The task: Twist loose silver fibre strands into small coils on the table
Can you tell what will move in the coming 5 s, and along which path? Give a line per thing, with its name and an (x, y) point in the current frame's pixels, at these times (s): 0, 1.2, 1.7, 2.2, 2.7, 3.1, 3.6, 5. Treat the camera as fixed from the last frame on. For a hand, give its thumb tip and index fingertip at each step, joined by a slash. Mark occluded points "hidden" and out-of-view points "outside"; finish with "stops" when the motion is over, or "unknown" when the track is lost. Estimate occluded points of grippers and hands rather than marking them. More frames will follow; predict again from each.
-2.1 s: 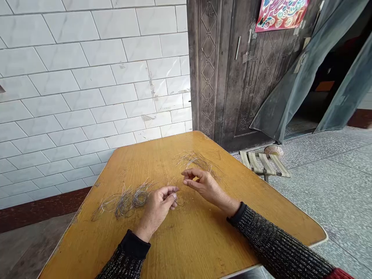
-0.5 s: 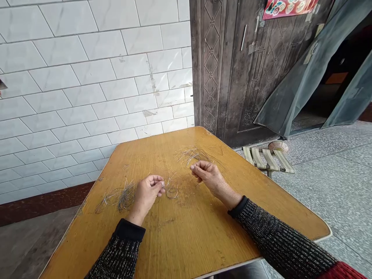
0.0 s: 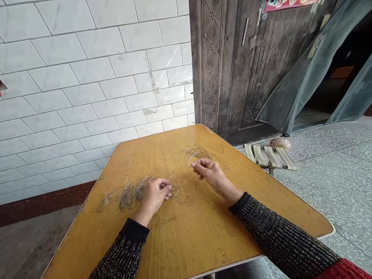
silver fibre strand coil: hidden (205, 156) (206, 153) (179, 174) (175, 174) (177, 171) (177, 173) (178, 176)
left hand: (172, 186)/(171, 186) (175, 186)/(176, 189) (175, 186)/(176, 190) (182, 186)/(182, 178) (175, 179)/(178, 183) (174, 179)/(174, 178) (174, 179)/(174, 178) (172, 180)/(172, 177)
right hand: (191, 163)/(196, 170) (213, 157)/(213, 161) (217, 148)/(221, 152) (193, 160)/(195, 164) (187, 168)/(186, 170) (190, 164)/(188, 165) (188, 167)/(186, 168) (186, 175)/(186, 178)

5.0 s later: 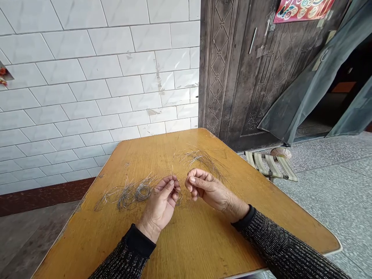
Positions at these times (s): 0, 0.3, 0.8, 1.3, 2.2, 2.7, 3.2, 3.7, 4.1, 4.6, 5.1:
silver fibre strand coil: (182, 179) (182, 179) (181, 184) (184, 189) (182, 189) (184, 190) (185, 191) (183, 188) stops
left hand: (176, 182)/(175, 179) (177, 183)/(179, 180) (181, 186)/(184, 183) (186, 190)/(191, 195) (180, 189)/(183, 191) (185, 195)/(186, 201) (187, 193)/(188, 198) (181, 189)/(183, 190) stops
right hand: (191, 178)/(190, 181) (187, 181)/(184, 179) (191, 187)/(185, 187) (188, 194)/(189, 197) (186, 187)/(186, 190) (187, 185)/(188, 190) (187, 185)/(186, 191) (184, 185)/(185, 187) (185, 182)/(187, 187) stops

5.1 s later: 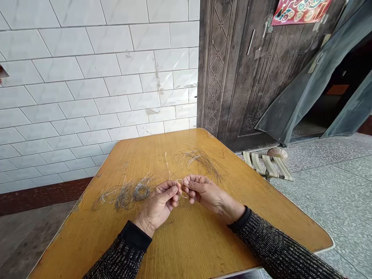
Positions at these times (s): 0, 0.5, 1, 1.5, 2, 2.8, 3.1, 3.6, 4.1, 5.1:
left hand: (179, 189)/(178, 188) (178, 188)/(178, 187) (179, 190)/(178, 189) (175, 184)/(174, 182) (175, 185)/(174, 183) (176, 185)/(175, 184) (177, 186)/(177, 185) (178, 187)/(178, 186) (181, 193)/(180, 201) (182, 189)/(181, 189)
right hand: (183, 181)/(186, 187) (184, 180)/(185, 187) (185, 180)/(187, 186) (185, 190)/(181, 185) (183, 188)/(183, 187) (183, 192)/(186, 186) (183, 190)/(186, 186) (186, 184)/(187, 184) (187, 187)/(177, 183) (185, 181)/(181, 180)

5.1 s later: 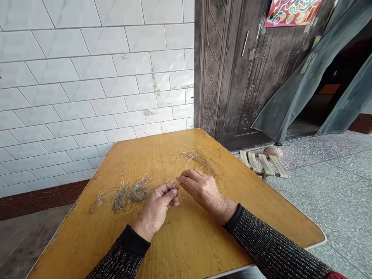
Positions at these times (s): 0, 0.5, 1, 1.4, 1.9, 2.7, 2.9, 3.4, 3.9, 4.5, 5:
left hand: (179, 190)/(179, 190) (179, 190)/(180, 196) (177, 188)/(177, 190) (175, 185)/(175, 186) (172, 183)/(172, 183) (176, 187)/(174, 191) (175, 187)/(175, 188) (171, 185)/(172, 186) (168, 182)/(171, 183) (169, 183)/(172, 184) (172, 185)/(172, 184)
right hand: (183, 182)/(178, 180) (182, 188)/(179, 188) (179, 183)/(181, 178) (178, 183)/(180, 179) (179, 183)/(178, 179) (181, 186)/(177, 180) (180, 184)/(179, 175) (182, 180)/(181, 168) (178, 181)/(179, 188) (178, 180)/(184, 188) (176, 185)/(178, 189)

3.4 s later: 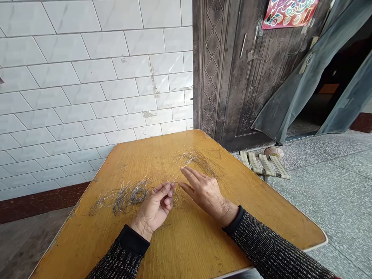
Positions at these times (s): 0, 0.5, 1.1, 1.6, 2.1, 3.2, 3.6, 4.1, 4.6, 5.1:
silver fibre strand coil: (176, 189) (176, 188) (176, 187) (175, 190) (176, 191) (182, 192) (182, 193) (180, 191) (181, 188) (179, 188)
left hand: (171, 187)/(172, 187) (168, 184)/(171, 185) (169, 185)/(172, 186) (172, 186)/(172, 186) (174, 187)/(174, 187) (178, 193)/(177, 195) (180, 194)/(177, 196) (176, 190)/(174, 194) (169, 183)/(174, 187) (178, 191)/(178, 191)
right hand: (182, 182)/(181, 169) (177, 183)/(179, 190) (178, 182)/(184, 190) (176, 186)/(178, 191) (174, 195)/(179, 199) (187, 177)/(189, 175) (189, 176)/(193, 180) (190, 169)/(187, 172) (182, 183)/(186, 186) (182, 184)/(185, 188)

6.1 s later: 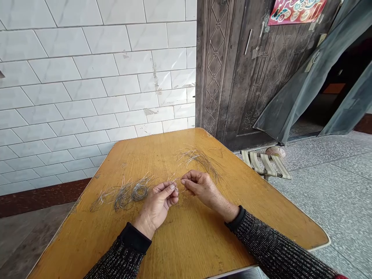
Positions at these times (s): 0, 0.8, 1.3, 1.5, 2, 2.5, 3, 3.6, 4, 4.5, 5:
silver fibre strand coil: (178, 185) (175, 186) (176, 187) (176, 187) (176, 189) (176, 190) (174, 190) (171, 187) (173, 194) (176, 196) (176, 196)
left hand: (176, 186)/(175, 186) (170, 184)/(170, 183) (174, 188)/(173, 190) (175, 188)/(172, 191) (172, 184)/(172, 186) (170, 184)/(170, 183) (170, 188)/(169, 187) (167, 181)/(167, 181) (169, 191)/(169, 191) (170, 188)/(169, 192) (175, 190)/(174, 195)
right hand: (181, 180)/(184, 185) (177, 191)/(180, 185) (176, 190)/(177, 192) (176, 189)/(179, 194) (177, 185)/(180, 191) (178, 187)/(181, 192) (176, 193)/(179, 198) (180, 179)/(183, 188) (186, 172)/(189, 180) (214, 149)/(212, 155) (218, 151)/(217, 153)

